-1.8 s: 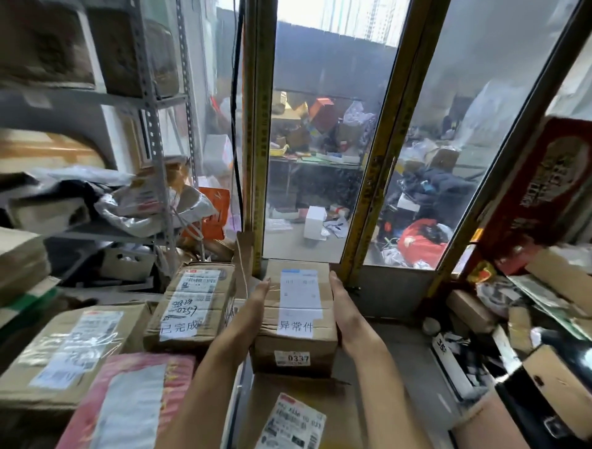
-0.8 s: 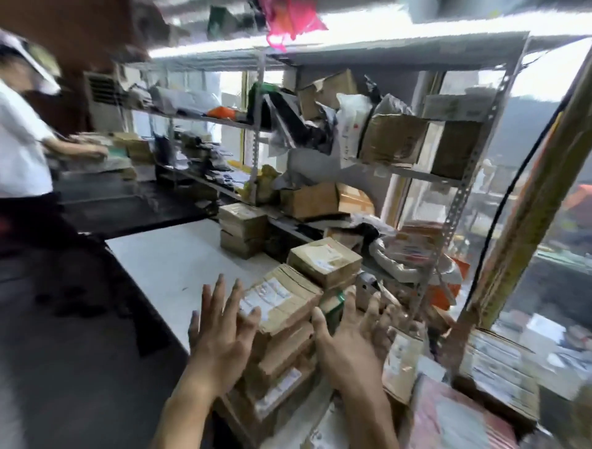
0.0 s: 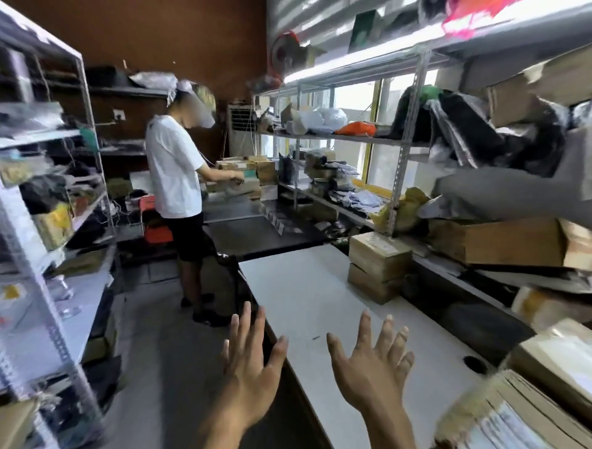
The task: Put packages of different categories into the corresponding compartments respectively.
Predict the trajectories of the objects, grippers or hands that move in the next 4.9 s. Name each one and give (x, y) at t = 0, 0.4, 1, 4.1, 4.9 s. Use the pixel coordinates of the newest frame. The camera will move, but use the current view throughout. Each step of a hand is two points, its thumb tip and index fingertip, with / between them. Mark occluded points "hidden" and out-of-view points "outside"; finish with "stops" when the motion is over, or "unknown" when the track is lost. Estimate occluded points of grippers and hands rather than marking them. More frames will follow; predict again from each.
worn cardboard box labeled 已完成 8685: (379, 256) (379, 256) (379, 256) (333, 246) (284, 263)
left hand: (283, 331)/(260, 300) (280, 270)/(267, 252) (279, 225)/(279, 220) (329, 217)/(338, 235) (291, 228)/(295, 250)
right hand: (335, 328)/(370, 308) (322, 272)/(351, 264) (317, 241)/(342, 238) (362, 232)/(345, 234) (309, 254)/(305, 254)

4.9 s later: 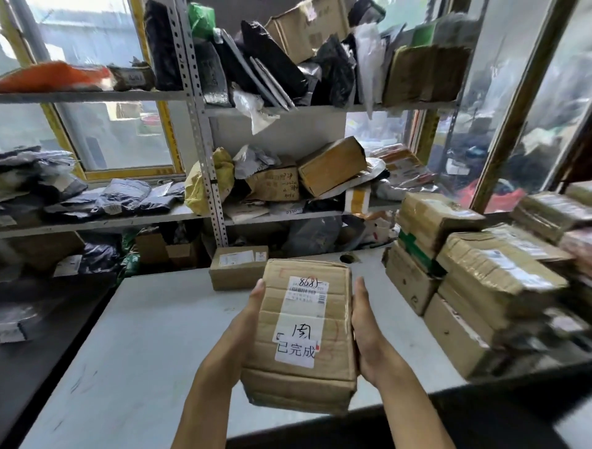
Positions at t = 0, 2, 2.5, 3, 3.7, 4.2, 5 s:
worn cardboard box labeled 已完成 8685: (302, 331) outside outside outside outside stops
right hand: (359, 280)/(310, 292) outside outside outside outside (503, 304)/(466, 273) (313, 257)/(317, 243)

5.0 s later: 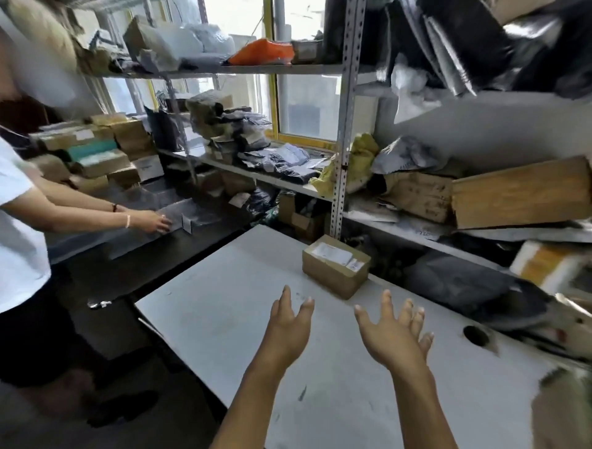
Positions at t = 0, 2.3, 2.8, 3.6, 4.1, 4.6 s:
small cardboard box labeled 待处理: (336, 266) hidden (402, 370) hidden hidden outside

